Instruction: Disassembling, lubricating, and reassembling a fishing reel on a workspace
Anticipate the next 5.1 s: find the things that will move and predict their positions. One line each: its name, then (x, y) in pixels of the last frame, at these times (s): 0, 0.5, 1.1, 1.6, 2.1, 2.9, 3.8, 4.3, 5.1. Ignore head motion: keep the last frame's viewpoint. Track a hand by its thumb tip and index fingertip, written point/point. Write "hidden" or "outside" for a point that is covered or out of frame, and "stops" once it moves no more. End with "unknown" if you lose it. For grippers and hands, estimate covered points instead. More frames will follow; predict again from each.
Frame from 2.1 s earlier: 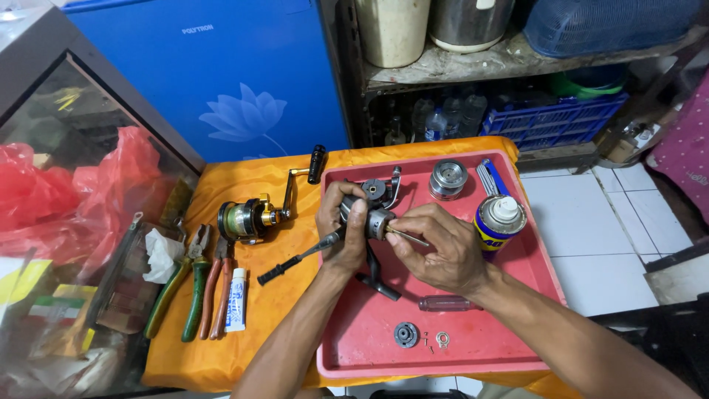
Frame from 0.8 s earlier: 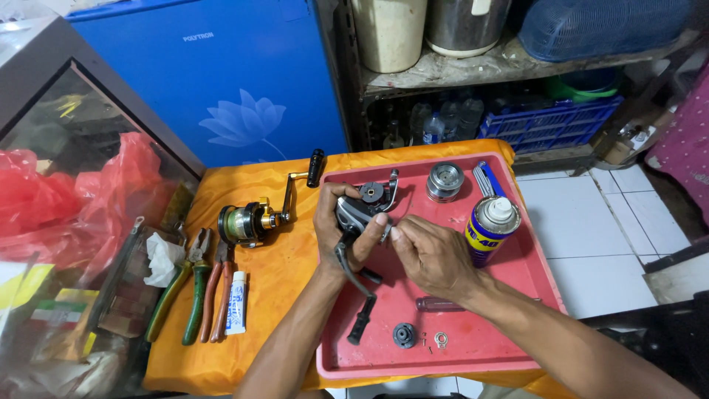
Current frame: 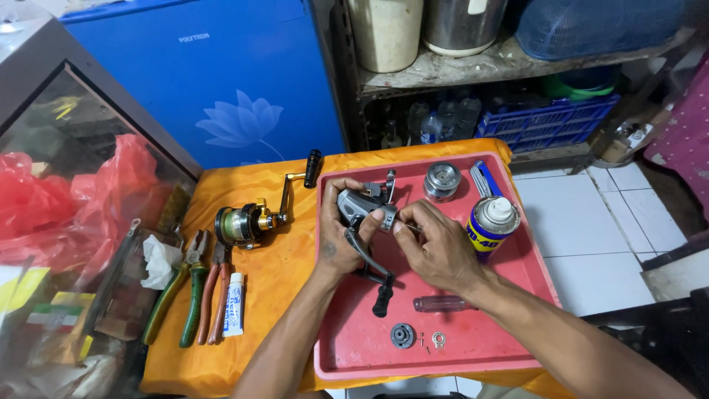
grey spinning reel body with black crank: (367, 212) (366, 212) (336, 203) (335, 199) (328, 198) (355, 197) (348, 199) (358, 201) (359, 202)
WD-40 spray can: (487, 228) (487, 228) (487, 228) (480, 231) (329, 238) (222, 253) (229, 253) stops
left hand: (380, 210)/(358, 186) (380, 210)/(358, 188) (327, 194)/(325, 185) (320, 190)/(323, 183) (345, 183)/(343, 184) (342, 183)/(343, 180) (351, 185)/(345, 183) (373, 197)/(352, 181) (366, 197)/(351, 183)
right hand: (396, 224)/(399, 226) (401, 225)/(407, 241) (395, 277)/(395, 251) (460, 254)/(496, 201) (298, 292)/(307, 200) (222, 272)/(217, 224) (374, 213)/(370, 200) (389, 211)/(389, 210) (389, 216)/(390, 210)

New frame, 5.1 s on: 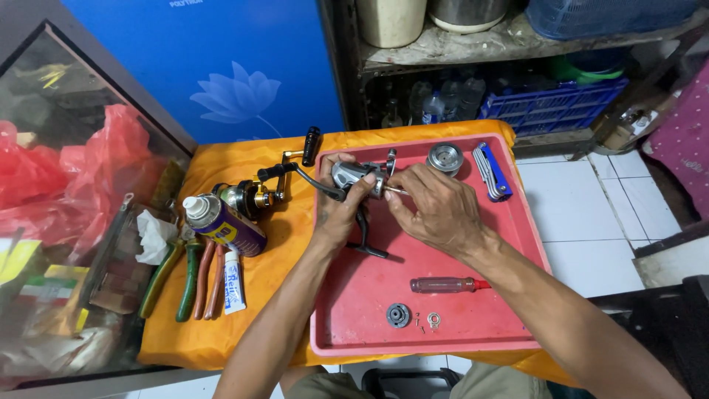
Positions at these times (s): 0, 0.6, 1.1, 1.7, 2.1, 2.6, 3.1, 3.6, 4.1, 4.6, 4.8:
grey spinning reel body with black crank: (359, 178) (346, 173) (357, 182) (451, 129) (402, 171) (410, 156) (423, 147) (421, 148) (437, 146) (443, 154) (416, 155)
left hand: (366, 173)/(350, 159) (324, 156)/(336, 154) (331, 163)/(364, 170) (360, 179)/(377, 190) (306, 154)/(328, 182) (323, 175)/(341, 202) (357, 182)/(357, 217) (368, 187)/(362, 219) (379, 192)/(370, 225) (379, 191)/(372, 212) (359, 181)/(357, 209)
right hand: (389, 192)/(390, 186) (380, 221)/(389, 184) (353, 277)/(338, 276) (470, 219)/(451, 238) (409, 262)/(431, 269) (414, 248)/(433, 258) (428, 225)/(446, 242) (431, 217)/(440, 236) (430, 226)/(440, 245) (453, 258)/(452, 267) (421, 228)/(434, 242)

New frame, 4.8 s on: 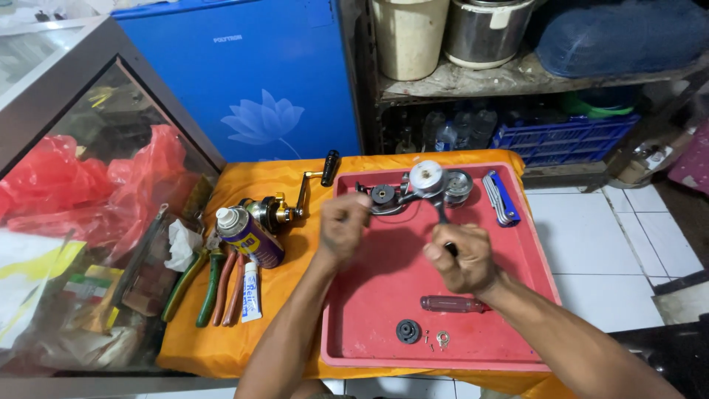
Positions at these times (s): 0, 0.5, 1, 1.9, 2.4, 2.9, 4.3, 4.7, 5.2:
grey spinning reel body with black crank: (428, 180) (446, 177) (388, 236) (379, 228) (383, 229) (383, 228) (373, 221) (373, 220) (369, 225)
left hand: (373, 201)/(370, 228) (391, 218)/(378, 241) (382, 273)/(390, 195) (360, 202)/(391, 220) (364, 201)/(395, 222) (372, 199)/(397, 221) (361, 190)/(391, 213) (361, 189)/(390, 213) (356, 191)/(389, 219)
right hand: (430, 246)/(442, 261) (431, 272)/(444, 277) (413, 372)/(416, 335) (386, 246)/(389, 231) (390, 241)/(391, 231) (390, 240)/(390, 233) (388, 241)/(382, 221) (388, 249)/(383, 230) (403, 233)/(410, 236)

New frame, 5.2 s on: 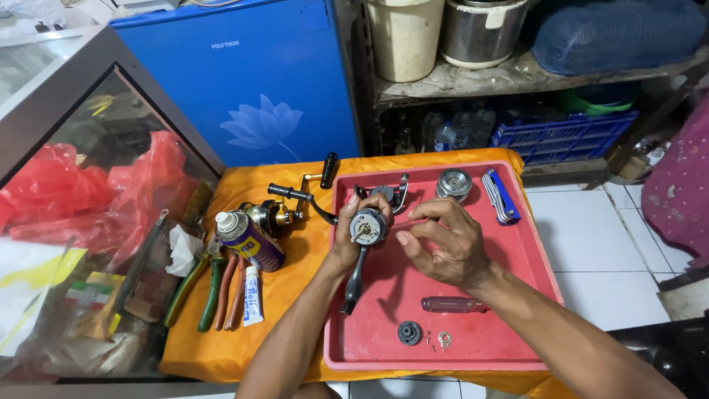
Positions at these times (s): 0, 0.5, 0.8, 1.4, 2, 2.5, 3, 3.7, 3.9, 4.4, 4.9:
grey spinning reel body with black crank: (368, 227) (366, 226) (369, 220) (362, 220) (378, 221) (374, 204) (376, 204) (404, 257) (412, 264) (404, 248) (381, 205)
small crumpled beige rag: hidden hidden hidden hidden (388, 203) (379, 230) (395, 221) (403, 237) (400, 253) (410, 230) (398, 228)
left hand: (354, 193)/(388, 221) (357, 193)/(389, 216) (351, 188)/(393, 215) (338, 180)/(395, 202) (344, 190)/(396, 207) (334, 181)/(386, 187) (347, 198)/(381, 192) (385, 224)/(421, 231) (393, 219)/(415, 254) (376, 216)/(422, 223) (360, 220)/(380, 192)
right hand: (402, 235)/(409, 237) (384, 237)/(379, 215) (390, 232)/(388, 214) (393, 216)/(391, 207) (398, 212)/(388, 200) (383, 231)/(383, 221) (390, 222)/(394, 211) (406, 234)/(398, 233) (404, 251)/(396, 245) (413, 232)/(407, 222) (397, 231)/(401, 221)

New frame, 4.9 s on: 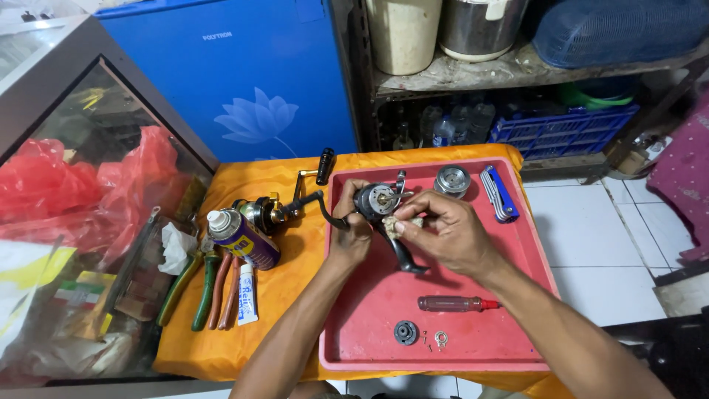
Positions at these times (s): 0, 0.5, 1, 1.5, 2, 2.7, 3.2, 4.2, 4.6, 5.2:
grey spinning reel body with black crank: (377, 202) (374, 203) (363, 210) (354, 195) (366, 208) (373, 223) (393, 260) (395, 260) (390, 251) (388, 248)
small crumpled beige rag: (393, 226) (384, 226) (372, 235) (372, 232) (373, 239) (386, 206) (393, 237) (393, 233) (404, 257) (415, 239)
left hand: (355, 218)/(376, 188) (364, 232)/(369, 183) (311, 216)/(371, 186) (317, 193)/(356, 176) (341, 186)/(381, 185) (321, 220)/(386, 207) (368, 226)/(413, 230) (380, 266)/(397, 188) (367, 254)/(407, 191) (360, 238)/(407, 191)
right hand: (392, 229)/(397, 218) (383, 223)/(408, 222) (377, 239)/(380, 226) (371, 233)/(371, 219) (375, 234)/(374, 226) (401, 217)/(387, 204) (402, 241)/(387, 241) (409, 236)/(392, 237) (414, 247)/(399, 247) (410, 235)/(407, 232)

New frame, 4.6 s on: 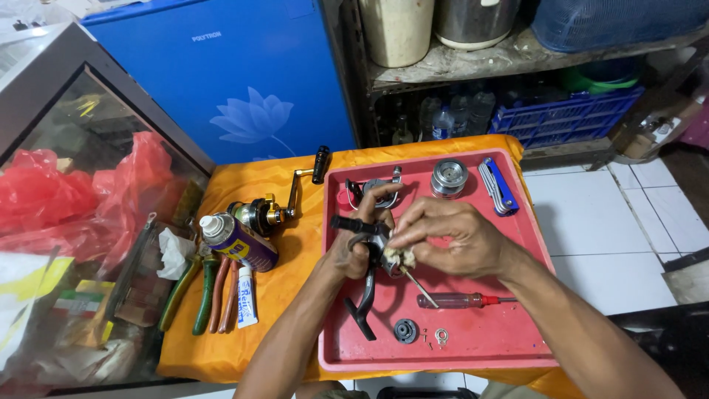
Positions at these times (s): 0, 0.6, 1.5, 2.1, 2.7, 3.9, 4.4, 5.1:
grey spinning reel body with black crank: (384, 252) (383, 248) (363, 213) (366, 213) (350, 217) (365, 236) (379, 239) (378, 240)
small crumpled beige rag: (398, 257) (409, 238) (377, 242) (383, 236) (386, 200) (382, 230) (398, 233) (392, 230)
left hand: (360, 256)/(401, 188) (351, 240)/(401, 189) (321, 250)/(340, 173) (364, 253)/(338, 181) (302, 197)/(369, 179) (350, 211)/(378, 180) (366, 213)/(386, 185) (368, 216)/(381, 187)
right hand: (408, 247)/(392, 247) (405, 234)/(401, 232) (376, 237)/(386, 219) (364, 239)/(397, 211) (394, 204)/(396, 183) (388, 230)/(378, 225) (401, 225)/(386, 224) (401, 232)/(389, 232)

